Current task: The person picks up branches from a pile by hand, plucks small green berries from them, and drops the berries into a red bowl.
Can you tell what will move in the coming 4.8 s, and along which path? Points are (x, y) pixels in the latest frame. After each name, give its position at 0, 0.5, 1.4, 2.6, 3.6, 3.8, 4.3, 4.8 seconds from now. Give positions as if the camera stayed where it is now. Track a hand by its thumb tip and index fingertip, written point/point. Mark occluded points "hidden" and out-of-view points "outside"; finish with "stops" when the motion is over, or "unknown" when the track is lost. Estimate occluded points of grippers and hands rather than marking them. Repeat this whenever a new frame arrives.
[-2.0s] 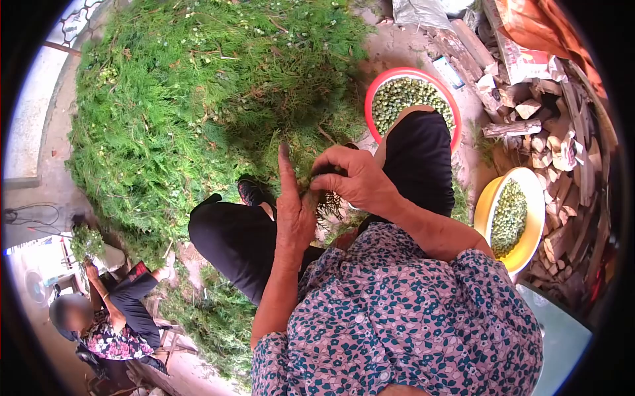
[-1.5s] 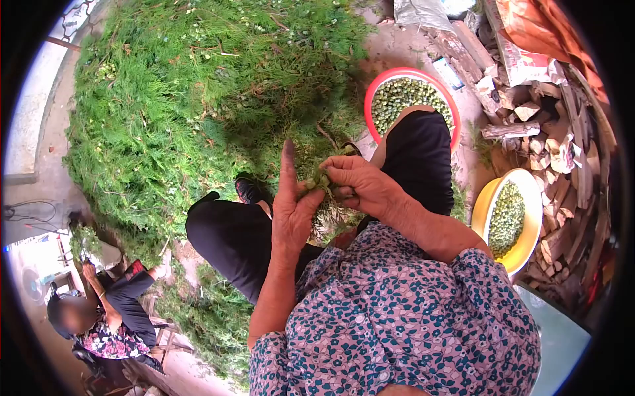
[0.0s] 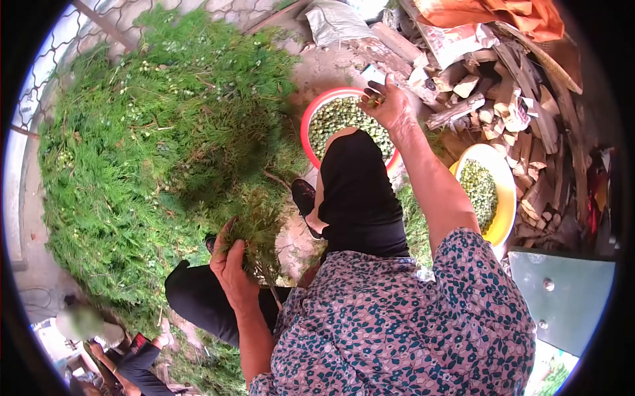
green cypress branch with berries: (254, 230) (243, 239) (238, 254) (244, 264) (255, 265) stops
left hand: (240, 243)/(235, 221) (202, 247)/(213, 238) (225, 247)/(217, 239) (234, 255)/(230, 246) (243, 258)/(242, 249) (237, 256)/(238, 248) (239, 256)/(237, 247) (239, 257)/(241, 250)
right hand: (388, 77)/(368, 85) (394, 91)/(392, 87) (239, 262)/(249, 257) (227, 239)/(225, 233) (226, 230)/(228, 228) (234, 198)/(232, 195) (233, 250)/(230, 239) (240, 224)/(238, 229)

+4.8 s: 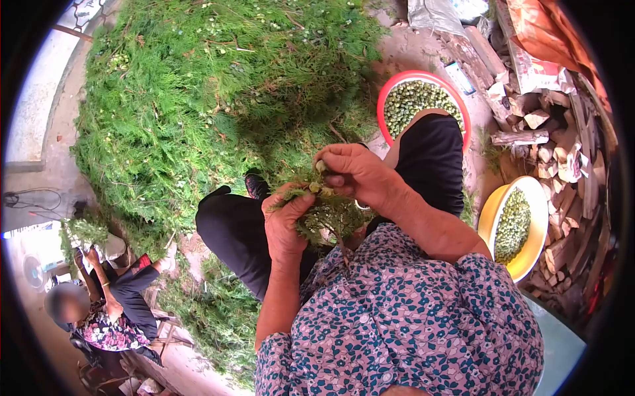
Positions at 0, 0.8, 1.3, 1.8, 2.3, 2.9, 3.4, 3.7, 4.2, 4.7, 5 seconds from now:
green cypress branch with berries: (323, 208) (325, 210) (327, 207) (326, 207) (320, 210) (331, 208) (337, 206) (331, 187) (292, 191) (292, 183) (294, 179)
handful of small green berries: (321, 166) (329, 149) (313, 161) hidden hidden hidden hidden (395, 119) (465, 113) hidden hidden
left hand: (311, 193)/(313, 187) (305, 192)/(306, 184) (315, 179)/(308, 164) (305, 180)/(303, 172) (290, 174)/(290, 171) (308, 186)/(308, 182) (313, 183)/(314, 179) (288, 184)/(290, 178) (233, 186)/(236, 191) (218, 187)/(225, 188) (233, 194)/(240, 198)
right hand: (324, 158)/(318, 164) (337, 143)/(324, 148) (321, 156)/(311, 155) (324, 152)/(316, 151) (309, 187)/(305, 177) (319, 181)/(317, 174) (328, 176)/(327, 171) (394, 99)/(385, 100) (470, 95)/(464, 96) (460, 90)/(456, 90) (338, 167)/(330, 194)

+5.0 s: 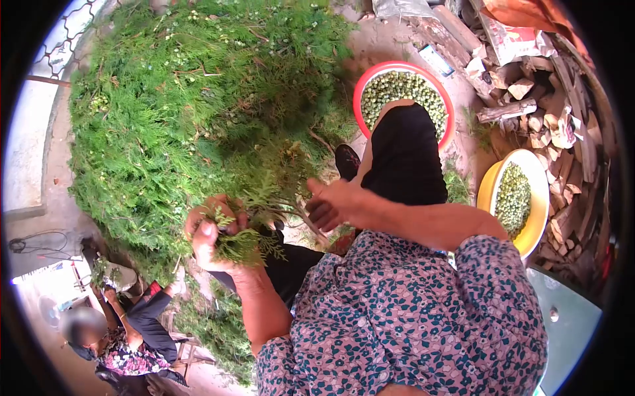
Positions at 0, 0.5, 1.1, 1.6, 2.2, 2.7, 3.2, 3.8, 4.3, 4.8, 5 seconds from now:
green cypress branch with berries: (260, 203) (255, 178) (254, 158) (256, 166) (256, 170) (261, 183) (269, 204) (277, 207) (291, 210) (296, 210) (296, 210)
left hand: (206, 226)/(215, 227) (243, 254)/(242, 236) (229, 187)/(229, 178) (250, 186)/(244, 182) (230, 174)/(229, 169) (238, 187)/(230, 183) (253, 203)/(237, 190) (265, 204)/(246, 189) (273, 196)/(270, 191) (281, 196)/(280, 189) (284, 196)/(281, 188)
right hand: (312, 178)/(310, 205) (290, 174)/(286, 169) (290, 182)/(285, 177) (285, 202)/(282, 193) (275, 218)/(273, 210) (266, 255)/(273, 227) (281, 215)/(273, 217) (271, 201)/(264, 188) (271, 172)/(265, 163) (276, 169)/(272, 172) (276, 172)/(274, 171)

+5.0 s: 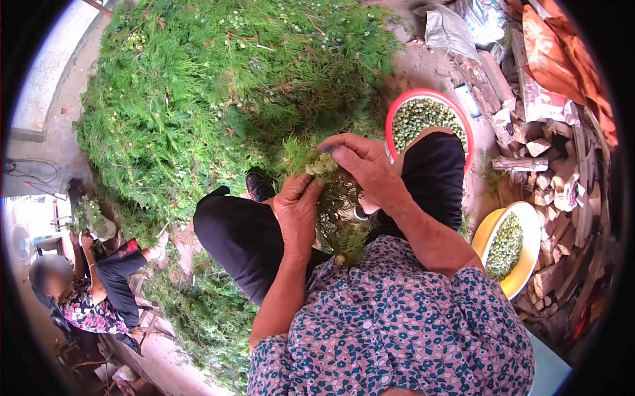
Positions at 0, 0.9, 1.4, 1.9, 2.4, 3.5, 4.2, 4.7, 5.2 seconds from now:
green cypress branch with berries: (332, 200) (337, 205) (336, 205) (332, 203) (321, 205) (301, 232) (314, 218) (328, 216) (323, 224)
handful of small green berries: hidden hidden hidden (356, 138) hidden (312, 186) (327, 175) (446, 136) hidden
left hand: (321, 183)/(318, 175) (323, 186)/(321, 175) (325, 187)/(324, 180) (322, 193)/(320, 187) (314, 200)/(311, 194) (294, 229)/(290, 223) (302, 209)/(299, 201) (289, 207)/(284, 194) (288, 215)/(285, 204)
right hand: (330, 155)/(324, 155) (338, 155)/(333, 155) (334, 154)/(331, 152) (364, 124)/(352, 129) (330, 168)/(322, 167) (312, 161)/(300, 177) (327, 161)/(323, 169) (448, 130)/(446, 129) (359, 195)/(352, 189)

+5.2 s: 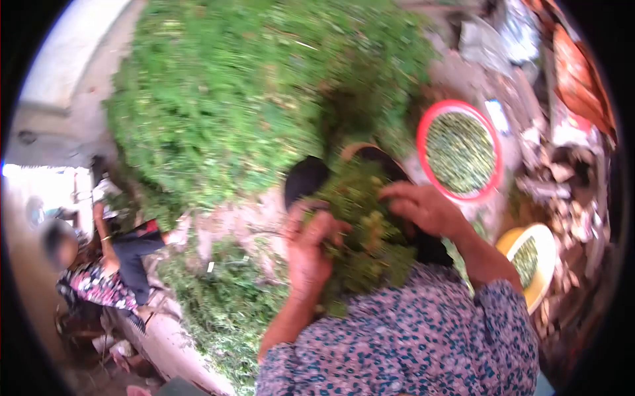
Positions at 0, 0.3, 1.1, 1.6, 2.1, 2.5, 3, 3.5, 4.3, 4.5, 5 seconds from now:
green cypress branch with berries: (359, 228) (343, 235) (317, 223) (325, 195) (279, 211) (276, 219) (257, 213) (277, 221) (297, 210) (286, 209) (290, 210)
left hand: (327, 216)/(325, 205) (331, 232)/(324, 219) (318, 219)/(306, 208) (310, 214)/(302, 209) (274, 227)/(274, 209) (279, 233)/(271, 220) (254, 219)/(267, 221) (263, 218)/(265, 222) (246, 214)/(257, 217) (236, 220)/(247, 209) (264, 228)/(276, 209)
right hand: (396, 203)/(389, 196) (373, 230)/(365, 215) (318, 159)/(313, 148) (316, 225)/(312, 203) (298, 216)/(288, 205) (277, 227)/(271, 212) (263, 238)/(254, 219) (264, 221)/(256, 209) (435, 114)/(428, 114) (465, 140)/(476, 136) (359, 174)/(359, 167)

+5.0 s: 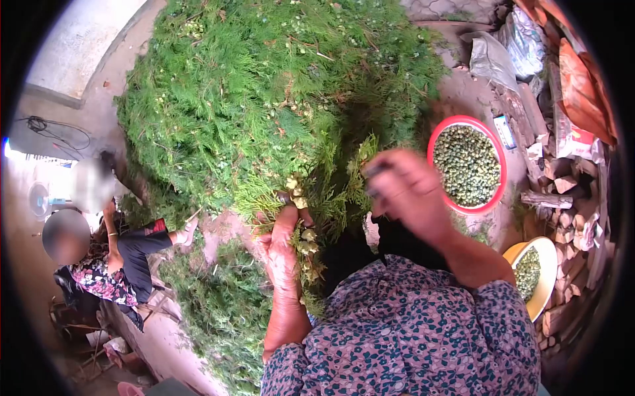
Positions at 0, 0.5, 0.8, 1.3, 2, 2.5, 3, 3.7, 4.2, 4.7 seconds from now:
green cypress branch with berries: (310, 208) (291, 221) (281, 217) (288, 219) (293, 231) (292, 228) (288, 227) (291, 234) (285, 228) (296, 217)
left hand: (285, 224)/(296, 207) (285, 214)/(279, 209) (286, 219)/(280, 213) (269, 227)/(278, 216) (283, 221)/(275, 212) (273, 216)/(270, 214) (268, 219)/(274, 215) (276, 220)/(265, 213) (291, 213)/(287, 207) (264, 202)/(268, 192)
right hand: (379, 174)/(379, 169) (293, 211)/(298, 198) (294, 214)/(294, 206) (292, 206)/(291, 190) (292, 209)/(285, 205) (288, 220)/(290, 203) (303, 182)/(293, 182) (297, 178)/(293, 185) (314, 182)/(306, 176) (476, 148)/(476, 144)

